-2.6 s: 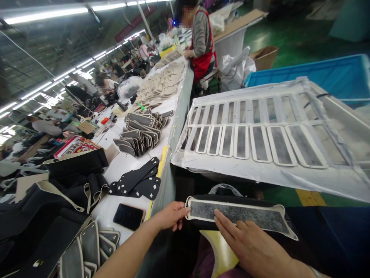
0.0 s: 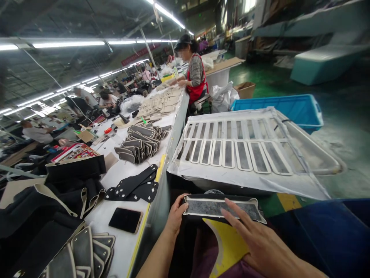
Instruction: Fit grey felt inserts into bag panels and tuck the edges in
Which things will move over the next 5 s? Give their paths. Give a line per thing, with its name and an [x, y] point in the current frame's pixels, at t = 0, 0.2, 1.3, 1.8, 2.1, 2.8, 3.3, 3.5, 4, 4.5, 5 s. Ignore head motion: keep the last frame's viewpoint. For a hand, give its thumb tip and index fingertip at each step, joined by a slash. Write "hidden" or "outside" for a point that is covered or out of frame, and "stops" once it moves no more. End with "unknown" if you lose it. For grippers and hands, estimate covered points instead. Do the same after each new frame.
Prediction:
black bag with grey felt insert: [220, 211] [219, 216] [221, 210] [224, 210] [223, 210] [222, 210] [227, 211] stops
yellow plastic scraper tool: [230, 244] [274, 236] [307, 222] [275, 212] [273, 208] [270, 206] [272, 210] [272, 210] [274, 212] [282, 223] [283, 221]
left hand: [188, 203]/[188, 195] [187, 204]/[189, 195] [207, 192]/[207, 193] [252, 177]/[269, 205] [245, 175]/[260, 195] [249, 189]/[246, 206] [253, 191]/[252, 208] [253, 192]/[252, 210] [255, 194]/[255, 210] [262, 202]/[262, 202] [261, 202]/[259, 202]
right hand: [247, 244]/[222, 212] [273, 242]/[258, 230] [295, 225]/[296, 235] [266, 200]/[277, 206] [260, 194]/[263, 199] [255, 193]/[260, 199] [257, 196]/[261, 202] [256, 197]/[260, 202] [257, 200]/[260, 204] [265, 207]/[267, 211] [264, 206]/[269, 210]

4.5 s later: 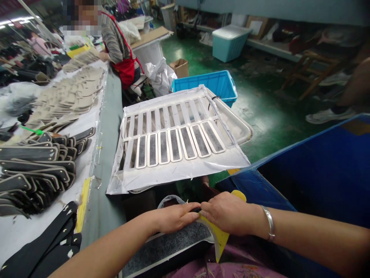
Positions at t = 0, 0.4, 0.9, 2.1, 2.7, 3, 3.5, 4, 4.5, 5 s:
black bag with grey felt insert: [166, 247] [168, 243] [167, 246] hidden [159, 252] [159, 252] [162, 258] [162, 253] [159, 255] [157, 254]
yellow plastic scraper tool: [221, 226] [222, 222] [226, 232] [204, 208] [245, 266] [233, 247] [237, 246] [244, 250] [233, 243] [229, 241]
left hand: [200, 214]/[203, 204] [199, 214]/[201, 203] [202, 226]/[201, 206] unknown
right hand: [205, 214]/[208, 215] [205, 212]/[210, 212] [211, 218]/[215, 220] [194, 181]/[191, 192] [231, 256]/[236, 250] [221, 240]/[225, 238] [223, 237]/[232, 249] [231, 239]/[239, 251] [219, 233]/[229, 246] [215, 229]/[225, 242]

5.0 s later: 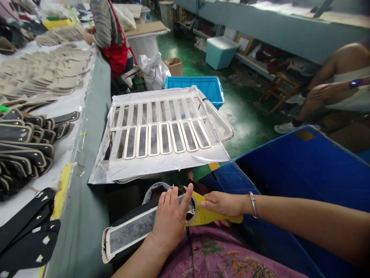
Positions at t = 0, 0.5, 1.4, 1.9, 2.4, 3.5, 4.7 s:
black bag with grey felt insert: [147, 226] [146, 223] [141, 231] [141, 231] [142, 229] [143, 234] [148, 228]
yellow plastic scraper tool: [209, 213] [205, 211] [205, 213] [218, 191] [192, 177] [162, 179] [173, 189]
left hand: [180, 212]/[190, 185] [179, 207]/[188, 184] [192, 223]/[181, 189] [186, 224]/[175, 192] [187, 223]/[181, 191] [94, 251]/[90, 249] [95, 235]/[91, 247]
right hand: [199, 204]/[206, 215] [196, 203]/[202, 211] [194, 204]/[200, 214] [204, 190]/[201, 187] [182, 177]/[183, 177] [151, 197]/[154, 185] [166, 203]/[173, 196]

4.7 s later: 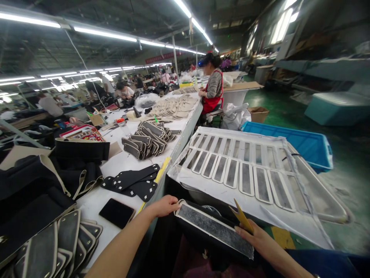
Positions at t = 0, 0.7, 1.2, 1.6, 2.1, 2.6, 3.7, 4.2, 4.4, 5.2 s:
black bag with grey felt insert: [214, 233] [216, 230] [213, 226] [207, 218] [198, 213] [198, 212] [199, 218] [197, 218] [197, 217] [197, 213]
yellow plastic scraper tool: [243, 220] [224, 207] [217, 209] [205, 203] [197, 198] [195, 193] [198, 193] [178, 200] [177, 207] [188, 181]
left hand: [183, 207]/[176, 212] [185, 206]/[182, 211] [181, 204]/[176, 207] [179, 202]/[186, 194] [179, 201]/[188, 200] [180, 201]/[182, 193] [172, 200]/[184, 200] [178, 200]/[178, 197] [181, 199]/[182, 199] [180, 203]/[184, 197]
right hand: [236, 226]/[238, 227] [223, 207]/[222, 213] [216, 209]/[212, 203] [201, 193]/[207, 198] [186, 191]/[191, 195] [184, 188]/[190, 192] [188, 196]/[194, 197] [182, 202]/[172, 197] [183, 206]/[168, 199] [184, 188]/[184, 183]

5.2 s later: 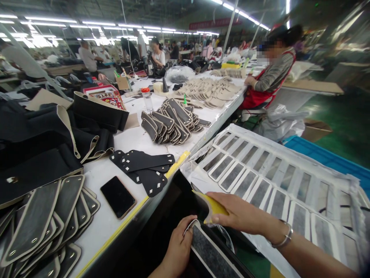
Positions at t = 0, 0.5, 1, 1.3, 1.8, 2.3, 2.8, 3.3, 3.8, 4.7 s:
black bag with grey felt insert: [213, 255] [212, 255] [215, 256] [213, 258] [214, 260] [216, 263] [213, 257] [214, 255] [217, 255] [222, 259]
yellow plastic scraper tool: [213, 207] [212, 226] [208, 220] [193, 224] [192, 229] [218, 232] [207, 224] [208, 223] [211, 224] [219, 230]
left hand: [192, 227]/[197, 219] [193, 225]/[198, 218] [193, 225]/[196, 218] [195, 226]/[188, 213] [194, 225]/[197, 225] [192, 227]/[197, 218] [191, 226]/[196, 219] [192, 222]/[180, 207] [193, 225]/[187, 214] [194, 229]/[198, 220]
right hand: [207, 218]/[205, 205] [201, 211]/[206, 216] [207, 245]/[202, 218] [201, 225]/[189, 212] [201, 227]/[184, 210] [208, 211]/[213, 219] [195, 210]/[201, 214] [193, 211]/[199, 213] [195, 213]/[200, 215] [202, 216]/[206, 218]

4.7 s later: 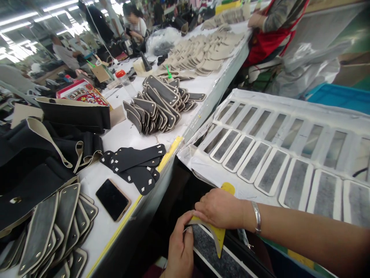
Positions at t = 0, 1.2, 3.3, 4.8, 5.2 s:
black bag with grey felt insert: [220, 261] [223, 274] outside outside outside
yellow plastic scraper tool: [217, 225] [221, 229] [181, 259] outside outside
left hand: [188, 227]/[193, 215] [184, 230]/[189, 215] [170, 226]/[184, 217] [184, 237]/[195, 221] [186, 245]/[196, 222]
right hand: [194, 213]/[203, 212] [214, 193]/[206, 214] [179, 227]/[174, 243] outside outside

